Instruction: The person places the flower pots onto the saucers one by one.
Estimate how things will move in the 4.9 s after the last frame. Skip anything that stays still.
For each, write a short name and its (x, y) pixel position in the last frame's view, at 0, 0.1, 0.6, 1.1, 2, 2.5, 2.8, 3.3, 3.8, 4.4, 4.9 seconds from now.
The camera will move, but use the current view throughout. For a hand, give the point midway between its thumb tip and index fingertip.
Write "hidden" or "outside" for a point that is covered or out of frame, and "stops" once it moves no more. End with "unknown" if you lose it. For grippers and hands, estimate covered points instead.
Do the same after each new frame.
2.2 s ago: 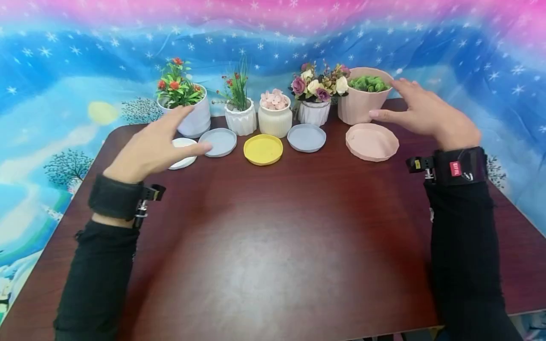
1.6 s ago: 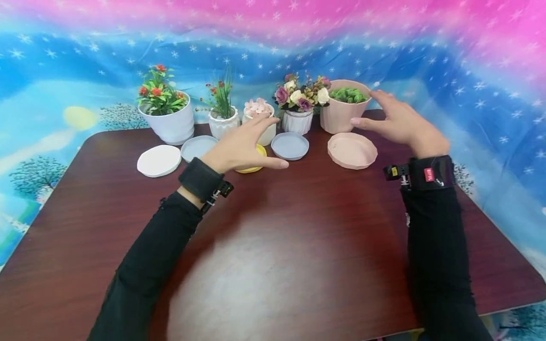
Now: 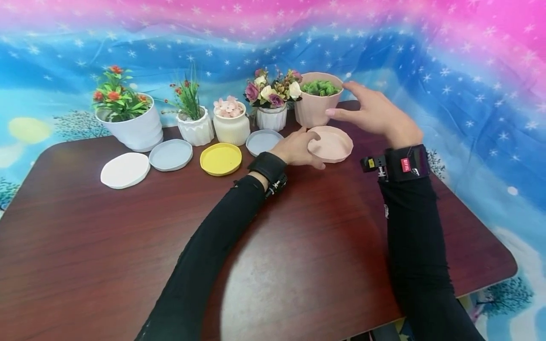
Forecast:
pink faceted saucer: (329, 144) (329, 144) (324, 148) (323, 151) (341, 182) (348, 200) (345, 204) stops
left hand: (326, 151) (323, 156) (318, 164) (316, 165) (324, 203) (329, 221) (328, 224) (331, 223) (338, 200) (333, 204) (332, 206)

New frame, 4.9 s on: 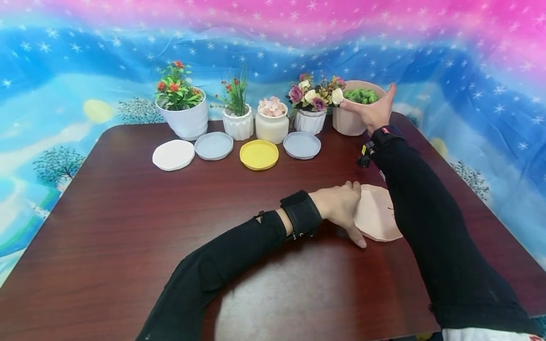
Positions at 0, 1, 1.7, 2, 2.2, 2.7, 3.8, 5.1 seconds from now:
pink pot with green leaves: (357, 108) (359, 107) (359, 107) (363, 107) (365, 105) (368, 100) (372, 107) (378, 116)
right hand: (374, 89) (370, 97) (371, 96) (373, 94) (377, 92) (380, 87) (386, 94) (393, 103)

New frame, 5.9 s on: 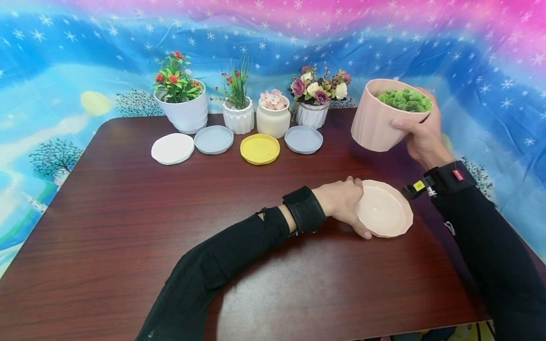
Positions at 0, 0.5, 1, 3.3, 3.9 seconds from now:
pink pot with green leaves: (390, 115) (395, 116) (399, 121) hidden (407, 162)
right hand: (406, 103) (410, 105) (416, 109) unknown

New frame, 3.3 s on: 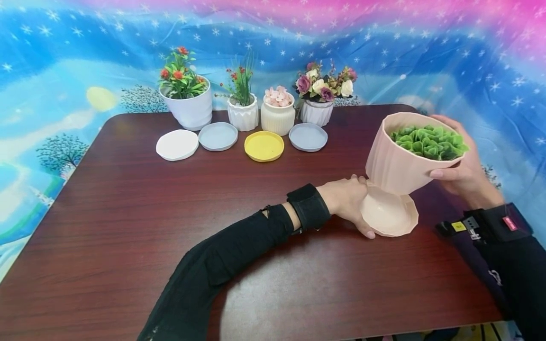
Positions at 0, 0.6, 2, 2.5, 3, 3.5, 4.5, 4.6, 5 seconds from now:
pink pot with green leaves: hidden (415, 161) (413, 176) (412, 179) (410, 183) (409, 186) stops

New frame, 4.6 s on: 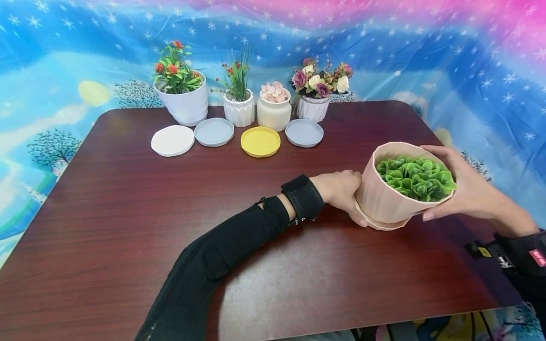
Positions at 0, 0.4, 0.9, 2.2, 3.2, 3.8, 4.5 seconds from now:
pink faceted saucer: (382, 205) (382, 205) (386, 195) (395, 178) stops
pink pot with green leaves: (404, 183) (404, 182) (409, 172) (419, 154) stops
left hand: (366, 206) (367, 200) (370, 191) (360, 167) (317, 130) (314, 132) (314, 136)
right hand: (427, 182) (427, 180) (428, 169) (442, 141) (376, 47) (378, 57) (364, 67)

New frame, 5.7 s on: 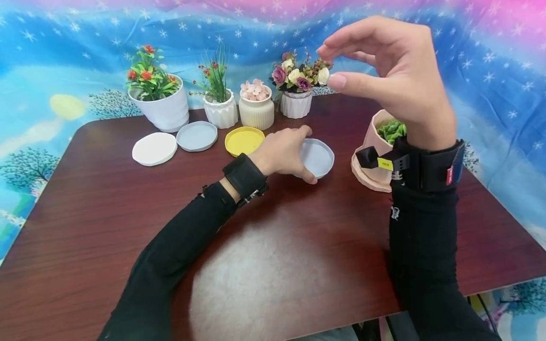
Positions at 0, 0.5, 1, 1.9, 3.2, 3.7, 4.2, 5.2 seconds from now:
blue-gray saucer: (311, 158) (317, 178) (324, 193) (326, 205) stops
left hand: (318, 155) (323, 175) (330, 192) (331, 207) (318, 202) stops
right hand: (332, 63) (331, 63) (329, 66) (323, 70) (302, 99) (300, 88) (300, 89) (301, 75)

